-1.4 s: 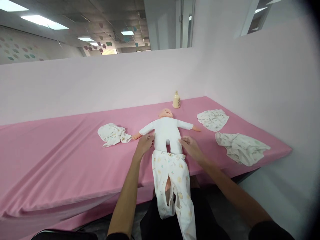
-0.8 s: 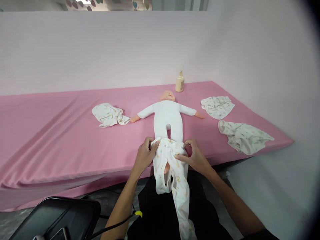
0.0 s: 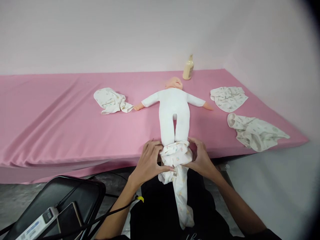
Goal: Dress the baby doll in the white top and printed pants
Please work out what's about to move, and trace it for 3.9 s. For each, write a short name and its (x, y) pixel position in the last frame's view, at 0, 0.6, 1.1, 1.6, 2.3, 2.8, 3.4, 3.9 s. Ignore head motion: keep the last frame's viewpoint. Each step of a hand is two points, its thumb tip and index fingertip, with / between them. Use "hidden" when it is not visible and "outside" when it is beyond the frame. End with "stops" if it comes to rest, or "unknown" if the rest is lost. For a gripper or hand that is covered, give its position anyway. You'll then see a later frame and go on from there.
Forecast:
printed baby pants: (175, 163) (176, 164) (178, 172) (179, 188) (203, 217) (217, 226) (205, 211) (245, 189)
left hand: (173, 169)/(164, 149) (173, 159)/(164, 154) (170, 160)/(164, 161) (165, 195)/(160, 178) (157, 223)/(155, 213) (166, 220)/(153, 210) (219, 233)/(217, 225) (223, 234)/(215, 182)
right hand: (180, 163)/(189, 139) (181, 159)/(188, 143) (183, 161)/(187, 156) (199, 206)/(197, 184) (269, 236)/(253, 237) outside outside/(227, 225) (317, 164)/(313, 151)

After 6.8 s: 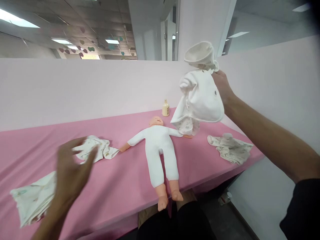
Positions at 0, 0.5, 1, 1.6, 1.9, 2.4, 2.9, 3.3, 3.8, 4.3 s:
white baby top: (200, 93) (246, 138) (160, 207) (192, 180) (180, 193) outside outside (145, 220) outside (134, 205)
left hand: (110, 143)/(110, 132) (196, 166)/(194, 146) (173, 110)/(175, 134) (112, 164)/(95, 194) (91, 168)/(90, 167) (116, 198)/(106, 215) (136, 226)/(126, 220) (79, 201)/(95, 190) outside (78, 167)/(61, 181)

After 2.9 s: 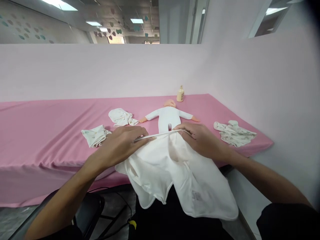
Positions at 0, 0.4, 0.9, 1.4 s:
white baby top: (173, 168) (154, 144) (159, 159) (148, 145)
left hand: (150, 139)/(145, 141) (123, 127)/(129, 127) (114, 145)/(105, 151) (117, 120)/(109, 126)
right hand: (183, 130)/(174, 134) (199, 127)/(192, 127) (207, 139)/(207, 140) (169, 112)/(174, 117)

